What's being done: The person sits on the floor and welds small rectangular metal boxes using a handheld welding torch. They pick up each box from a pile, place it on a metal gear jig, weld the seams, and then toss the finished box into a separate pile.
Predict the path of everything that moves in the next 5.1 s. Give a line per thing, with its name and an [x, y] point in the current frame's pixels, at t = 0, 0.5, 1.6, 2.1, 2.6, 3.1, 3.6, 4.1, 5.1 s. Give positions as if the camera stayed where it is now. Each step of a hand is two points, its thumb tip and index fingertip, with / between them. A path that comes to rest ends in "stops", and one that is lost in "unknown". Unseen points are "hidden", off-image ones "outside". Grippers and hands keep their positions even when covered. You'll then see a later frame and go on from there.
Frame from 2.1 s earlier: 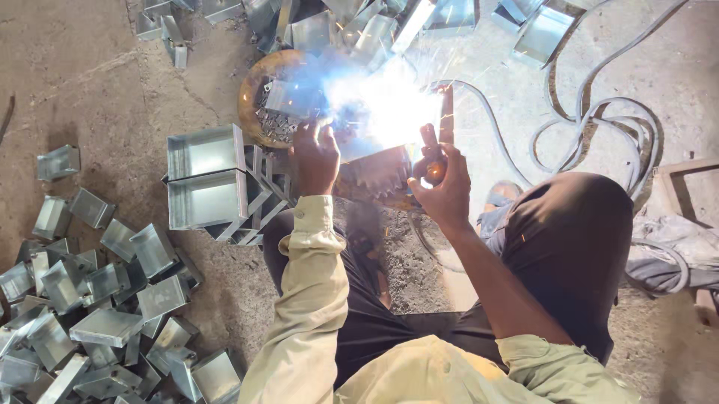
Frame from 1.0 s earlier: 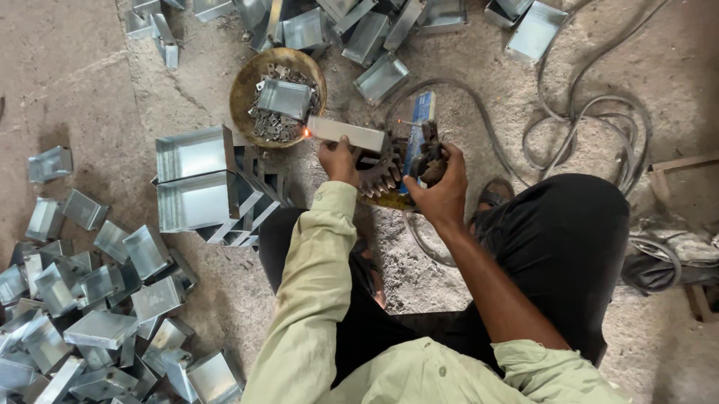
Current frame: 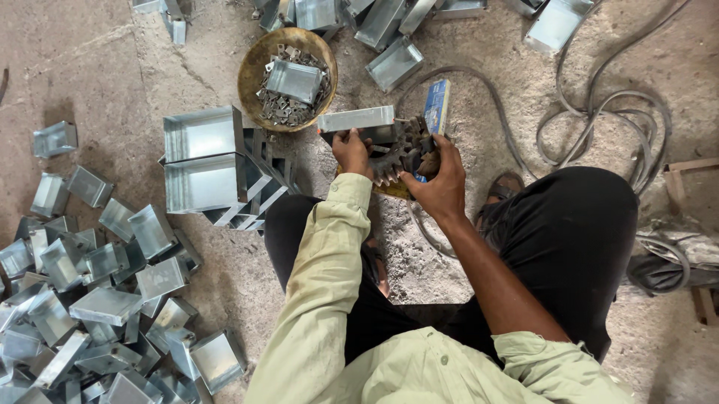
handheld welding torch: [425, 153] [424, 148] [432, 142] [430, 140] [435, 141] [438, 143] [427, 146] [425, 148] [432, 148]
small rectangular metal box: [356, 122] hidden [320, 134] [258, 149] [191, 164] [120, 182] stops
small rectangular metal box: [204, 183] [204, 183] [204, 183] [204, 183] [218, 178] [351, 128] [369, 133] [364, 139] [364, 139]
left hand: [355, 129]/[353, 128] [355, 129]/[360, 127] [319, 129]/[306, 126] [95, 224]/[65, 227] [199, 206]/[197, 198] [342, 150]/[333, 118] [362, 146]/[362, 113] [300, 88]/[304, 75] [333, 102]/[319, 85]
right hand: [403, 173]/[432, 134] [404, 169]/[431, 133] [410, 160]/[445, 129] [407, 154]/[437, 123] [411, 158]/[444, 130] [413, 161]/[452, 133] [405, 168]/[438, 132] [403, 170]/[434, 133] [408, 167]/[443, 134]

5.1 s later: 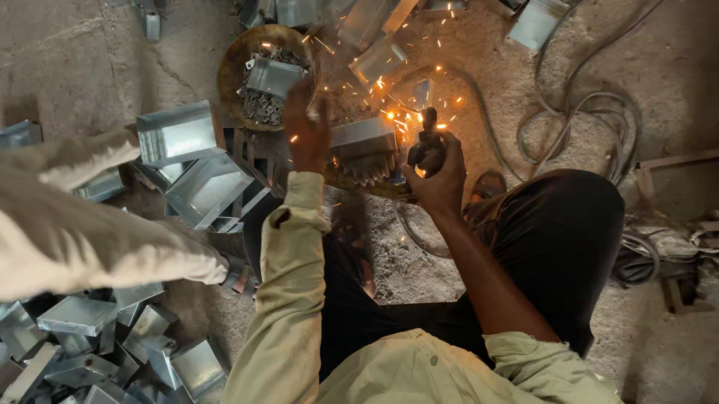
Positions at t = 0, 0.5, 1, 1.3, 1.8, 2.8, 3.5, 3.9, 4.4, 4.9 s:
small rectangular metal box: [362, 138] [354, 102] [347, 126] [349, 125] [353, 126] [350, 121] [352, 124] [354, 136] [364, 135] [373, 142]
left hand: [327, 98]/[312, 80] [361, 125]/[346, 116] [349, 127]/[348, 127] [348, 127]/[350, 130] [353, 127]/[355, 132] [354, 125]/[349, 130] [353, 126]/[352, 130] [356, 126]/[358, 125] [358, 136]/[364, 127] [365, 132]/[367, 119]

